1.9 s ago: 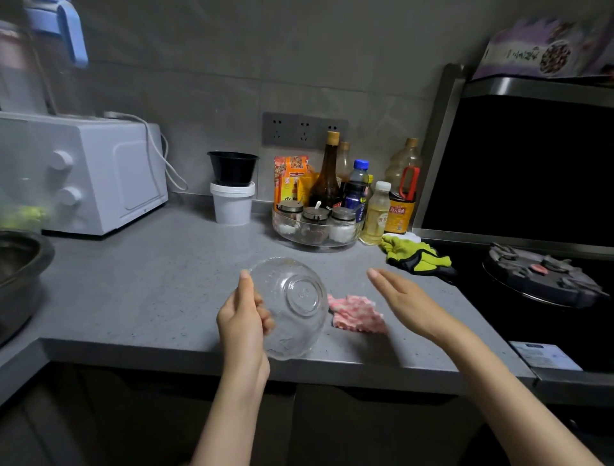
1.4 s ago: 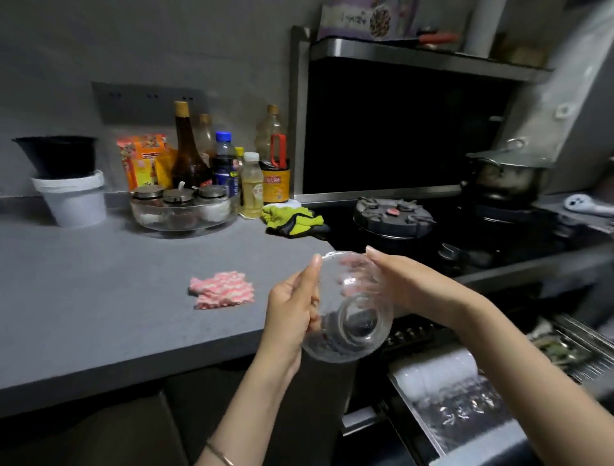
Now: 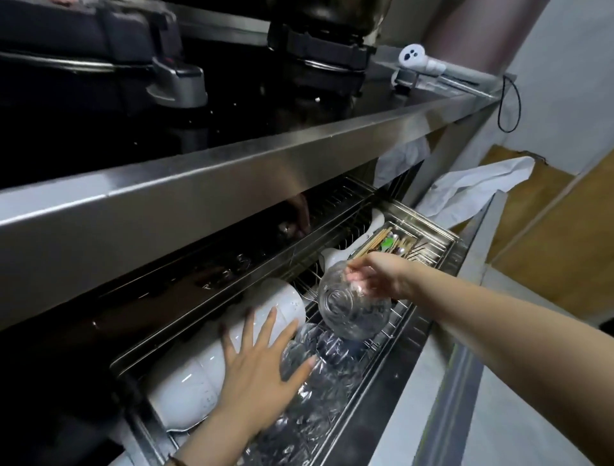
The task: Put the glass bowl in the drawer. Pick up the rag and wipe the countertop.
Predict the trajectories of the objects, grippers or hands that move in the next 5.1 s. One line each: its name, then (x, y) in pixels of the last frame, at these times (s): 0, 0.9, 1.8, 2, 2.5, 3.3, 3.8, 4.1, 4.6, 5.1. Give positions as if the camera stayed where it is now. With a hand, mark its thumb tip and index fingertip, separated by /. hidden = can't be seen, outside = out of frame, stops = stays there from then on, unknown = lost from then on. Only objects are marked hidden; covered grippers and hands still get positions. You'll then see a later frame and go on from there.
clear glass bowl: (353, 301) (343, 326) (339, 335) (338, 338) (336, 349) outside outside hidden hidden hidden
dish rack drawer with steel handle: (331, 356) (331, 356) (331, 356) (331, 356) (331, 356) outside hidden hidden outside outside
left hand: (317, 361)/(298, 309) (311, 353)/(292, 305) (311, 353)/(293, 308) (311, 353)/(292, 310) (308, 353)/(292, 313) (267, 459)/(246, 355) outside outside outside outside
right hand: (350, 269)/(343, 276) (329, 298)/(328, 305) (318, 307)/(327, 323) (319, 306)/(336, 320) (317, 317)/(321, 331) outside/(381, 442) outside/(292, 445) outside/(253, 360) (111, 375)/(215, 268) (99, 351)/(213, 253)

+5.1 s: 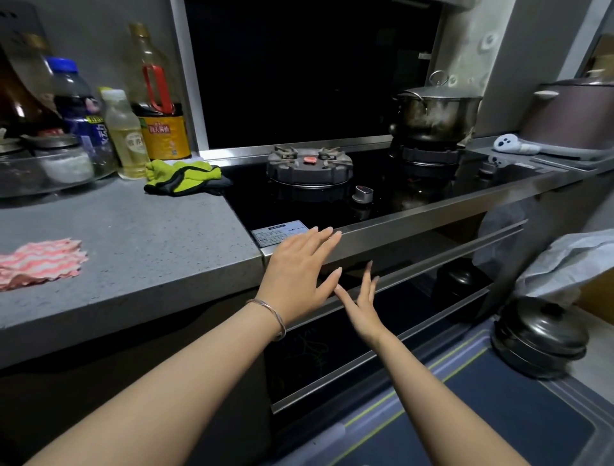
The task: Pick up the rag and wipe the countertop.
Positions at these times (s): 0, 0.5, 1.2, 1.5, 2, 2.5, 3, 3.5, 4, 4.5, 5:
dish rack drawer with steel handle: (403, 288) outside stops
pink and white striped cloth: (40, 263) (40, 263) (10, 264) (14, 263) outside (8, 144) (70, 278) (90, 283) (39, 217) outside outside
left hand: (339, 269)/(333, 236) (299, 250)/(302, 214) outside outside outside outside outside (84, 266)/(88, 252) (15, 180)/(24, 169) outside outside
right hand: (333, 285)/(368, 259) (345, 249)/(381, 206) (30, 261)/(39, 252) (27, 260)/(38, 260) outside (84, 72)/(74, 74) (125, 229)/(123, 233) (110, 251)/(116, 241) (62, 173)/(107, 182) outside outside

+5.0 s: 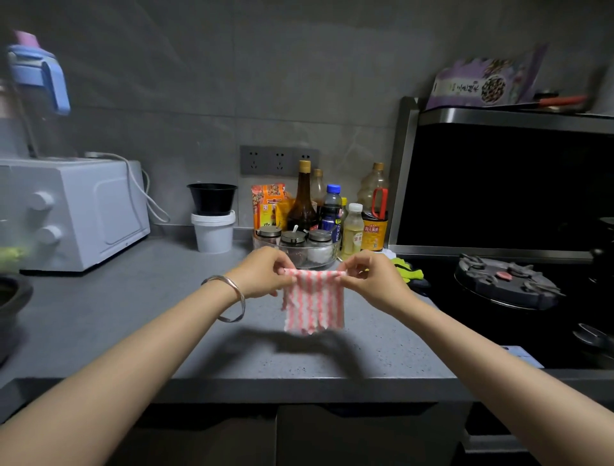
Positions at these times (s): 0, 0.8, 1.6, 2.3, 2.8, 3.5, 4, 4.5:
pink and white striped cloth: (314, 300) (258, 269) (217, 255) (219, 262) stops
yellow-green and black rag: (407, 273) (407, 273) (407, 273) (384, 271) (390, 277) (287, 303) (237, 293) (204, 293)
left hand: (299, 276)/(299, 273) (242, 270)/(250, 258) (202, 257)/(204, 247) (315, 260)/(319, 254) (344, 273)/(343, 270) (214, 284)/(208, 294) (116, 243)/(113, 249) (55, 248)/(55, 261)
right hand: (332, 275)/(335, 272) (270, 270)/(269, 254) (234, 242)/(226, 242) (365, 263)/(373, 250) (361, 267)/(376, 253) (271, 300)/(265, 294) (203, 288)/(211, 280) (168, 292)/(179, 276)

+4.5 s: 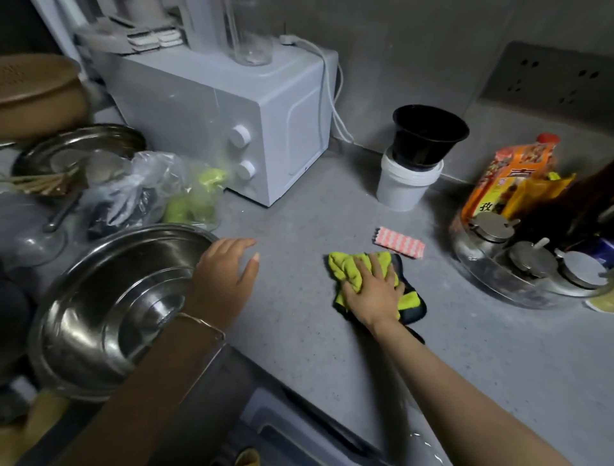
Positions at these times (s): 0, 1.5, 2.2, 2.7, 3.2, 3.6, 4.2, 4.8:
yellow-green and black rag: (376, 286) (503, 392) (467, 441) (571, 458) outside (587, 427) outside (590, 407)
left hand: (255, 252)/(253, 246) (352, 334)/(353, 312) (390, 367)/(395, 345) (428, 386)/(438, 365) (476, 388)/(489, 364) (449, 367)/(458, 345) (426, 330)/(421, 308) (498, 329)/(483, 302)
right hand: (343, 280)/(355, 255) (485, 390)/(498, 378) (443, 458)/(458, 426) (556, 436)/(573, 429) outside (567, 403)/(598, 393) (605, 389)/outside (581, 402)/(586, 383)

